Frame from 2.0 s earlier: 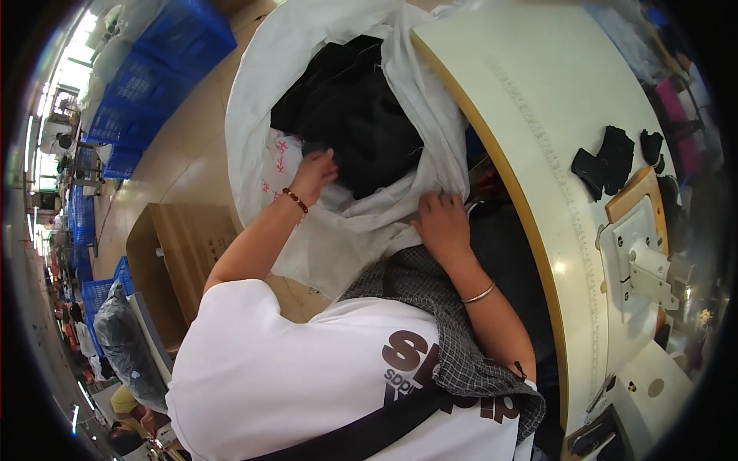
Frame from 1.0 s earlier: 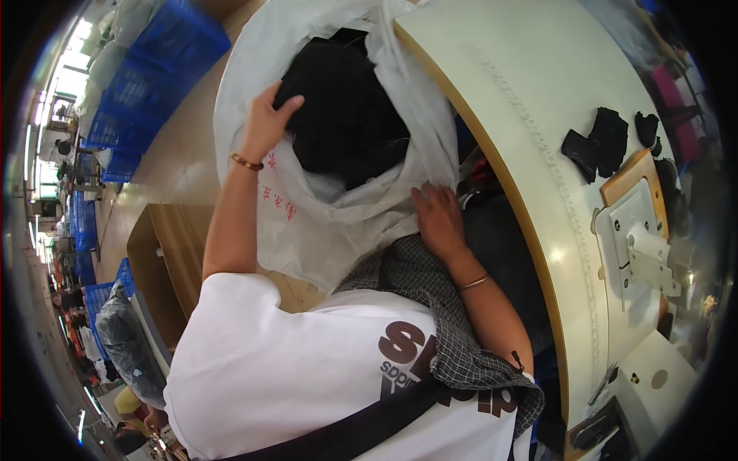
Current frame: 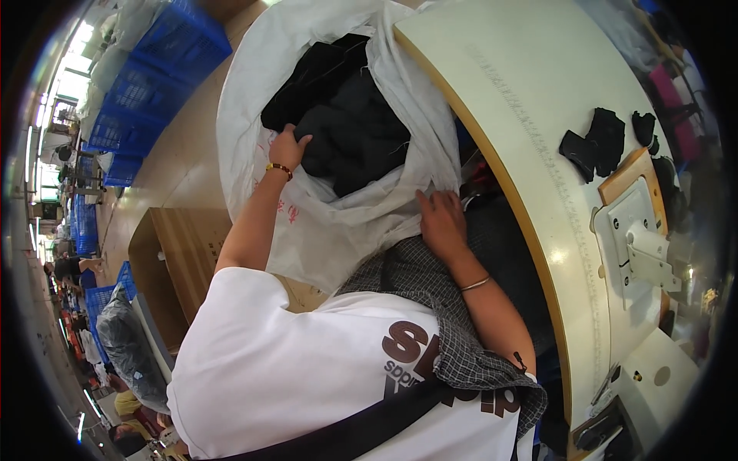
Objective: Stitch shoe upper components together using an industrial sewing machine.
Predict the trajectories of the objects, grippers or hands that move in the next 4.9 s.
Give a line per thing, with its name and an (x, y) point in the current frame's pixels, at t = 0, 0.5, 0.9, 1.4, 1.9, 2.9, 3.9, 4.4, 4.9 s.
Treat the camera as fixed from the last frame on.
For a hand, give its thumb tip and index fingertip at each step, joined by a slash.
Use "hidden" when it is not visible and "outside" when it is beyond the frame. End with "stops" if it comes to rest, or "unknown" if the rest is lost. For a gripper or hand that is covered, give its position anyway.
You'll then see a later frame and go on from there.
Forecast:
large white woven sack: (330, 196) (319, 176) (328, 181) (326, 189) (324, 187) (317, 176) (387, 169) stops
stack of black shoe upper panels: (309, 78) (309, 78) (309, 78) (293, 75) (290, 68) (329, 68) (357, 136) (609, 336) (584, 332)
left hand: (312, 138)/(298, 130) (247, 45)/(239, 47) (323, 96)/(296, 69) (323, 120)/(310, 110) (319, 88)/(291, 61) (322, 96)/(303, 85) (235, 90)/(247, 56) (403, 97)/(448, 96) (560, 271)/(569, 286)
right hand: (427, 215)/(421, 193) (423, 212)/(420, 190) (429, 214)/(424, 192) (425, 212)/(420, 190) (426, 213)/(420, 192) (420, 212)/(415, 189) (383, 232)/(415, 168) (563, 395)/(590, 296) (579, 395)/(607, 405)

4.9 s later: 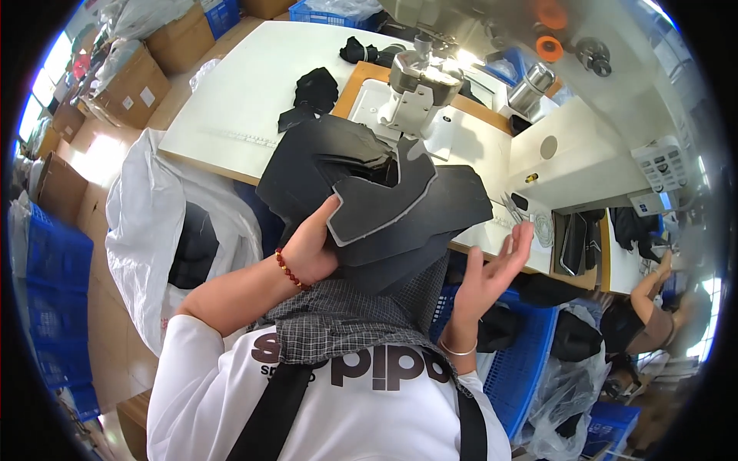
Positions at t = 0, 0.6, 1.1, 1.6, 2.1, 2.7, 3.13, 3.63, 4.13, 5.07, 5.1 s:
stack of black shoe upper panels: (369, 202) (368, 202) (378, 211) (394, 207) (412, 198) (414, 182) (429, 207) (438, 229) (413, 238) (410, 232) (410, 231)
left hand: (338, 194)/(364, 196) (328, 201)/(363, 197) (321, 192)/(364, 205) (350, 232)/(370, 251) (365, 252)/(398, 199) (365, 198)/(356, 173) (428, 147)/(453, 173) (424, 169)/(469, 148) (398, 155)/(438, 164) (382, 143)/(432, 164) (379, 141)/(431, 165)
right hand: (475, 245)/(518, 220) (322, 96)/(317, 100) (472, 195)/(474, 187) (438, 270)/(425, 241) (411, 284)/(449, 243) (381, 273)/(469, 219) (457, 199)/(524, 170) (435, 238)/(503, 134) (405, 212)/(444, 130) (409, 215)/(436, 176) (413, 211)/(439, 183)

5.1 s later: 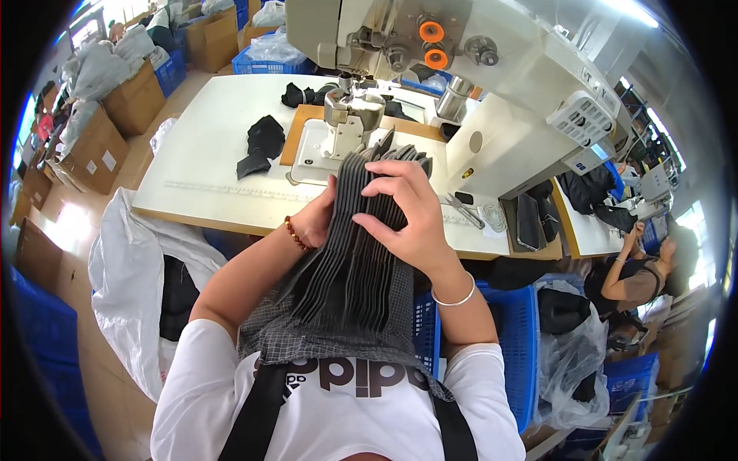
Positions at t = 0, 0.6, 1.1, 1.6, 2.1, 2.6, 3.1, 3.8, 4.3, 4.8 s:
stack of black shoe upper panels: (363, 242) (352, 238) (343, 232) (345, 231) (353, 236) (355, 238) (359, 241) (360, 245) (356, 246) (350, 236)
left hand: (323, 170)/(372, 183) (300, 200)/(352, 194) (293, 202)/(347, 192) (304, 201)/(348, 195) (301, 221)/(350, 214) (306, 224)/(351, 217) (311, 227)/(354, 216) (305, 222)/(354, 220) (295, 218)/(350, 213) (282, 212)/(340, 201)
right hand: (357, 219)/(370, 190) (359, 245)/(355, 196) (337, 270)/(354, 193) (374, 264)/(395, 202) (391, 252)/(405, 242) (394, 253)/(403, 245) (396, 248)/(401, 242) (393, 248)/(402, 242) (385, 254)/(390, 245) (363, 254)/(369, 240)

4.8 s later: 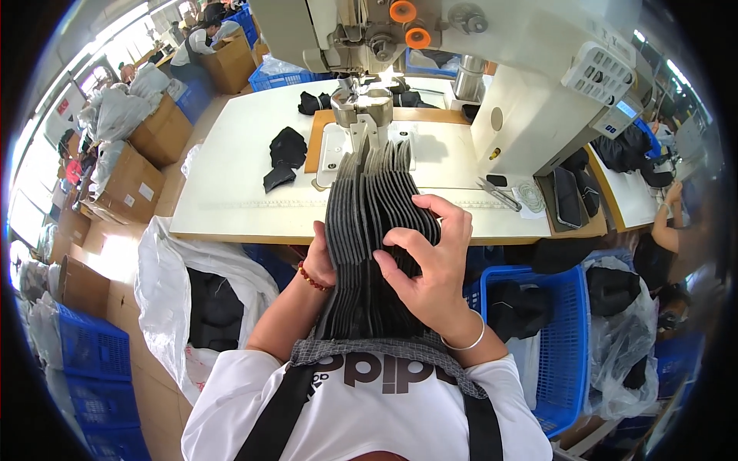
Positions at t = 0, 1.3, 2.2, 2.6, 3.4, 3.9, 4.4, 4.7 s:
stack of black shoe upper panels: (375, 236) (376, 243) (383, 241) (382, 240) (380, 221) (382, 203) (419, 187) (413, 171)
black shoe upper panel with grey patches: hidden hidden hidden hidden (348, 218) (359, 193) (429, 175) (406, 167)
right hand: (387, 254)/(389, 239) (390, 249)/(391, 241) (386, 260)/(381, 251) (373, 261)/(385, 255) (406, 262)/(440, 192) (434, 260)/(449, 187) (460, 231)/(471, 199) (475, 156)/(462, 160)

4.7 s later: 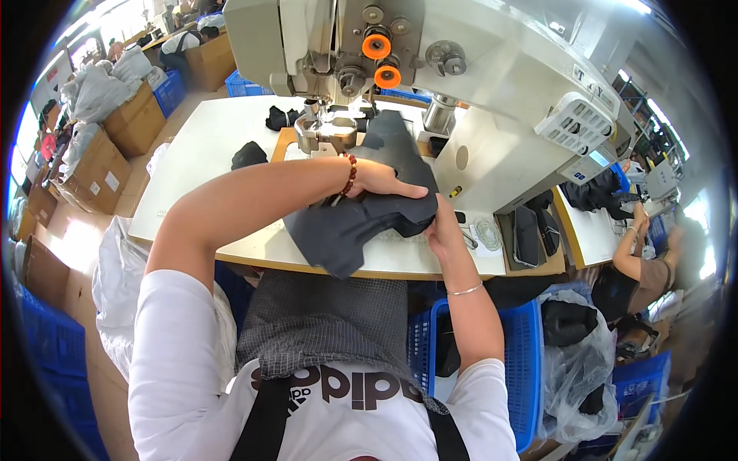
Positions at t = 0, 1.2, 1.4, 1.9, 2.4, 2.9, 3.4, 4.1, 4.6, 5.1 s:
stack of black shoe upper panels: (369, 202) (361, 206) (369, 205) (377, 205) (373, 208) (366, 193) (372, 195) (358, 197) (339, 197) (339, 197)
black shoe upper panel with grey patches: (363, 196) (129, 307) (168, 338) (123, 300) (161, 305) stops
left hand: (429, 196)/(389, 206) (141, 311)/(146, 317) (168, 336)/(176, 340) (134, 313)/(129, 299) (182, 350)/(179, 326) (226, 308)/(235, 275) (338, 225)/(323, 192) (331, 228)/(324, 195) (240, 203)/(240, 200) (239, 202)/(242, 198)
right hand: (434, 191)/(421, 193) (447, 193)/(435, 192) (457, 191)/(442, 192) (466, 188)/(452, 191) (457, 195)/(446, 196) (445, 188)/(435, 175) (428, 181)/(430, 181) (401, 169)/(414, 154) (408, 165)/(403, 134) (426, 189)/(428, 154)

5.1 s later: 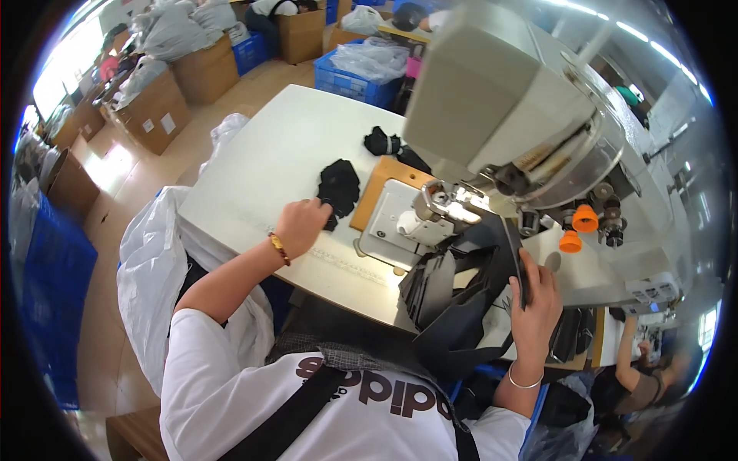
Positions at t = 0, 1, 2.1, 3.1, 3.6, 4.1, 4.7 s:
single black shoe upper panel: (484, 288) (454, 272) (448, 276) (449, 277) (457, 275) (461, 268) (465, 273)
small black fabric piece: (324, 217) (443, 216) (438, 218) (439, 220) (441, 222) (436, 218) (433, 218)
left hand: (316, 219)/(320, 216) (419, 234)/(432, 228) (413, 232)/(429, 218) (412, 221)/(434, 213) (415, 243)/(433, 216) (415, 235)/(428, 220) (429, 242)/(431, 229)
right hand: (515, 287)/(529, 255) (460, 265)/(449, 238) (462, 271)/(444, 248) (461, 270)/(442, 242) (463, 272)/(444, 245) (473, 271)/(455, 248) (478, 272)/(459, 248)

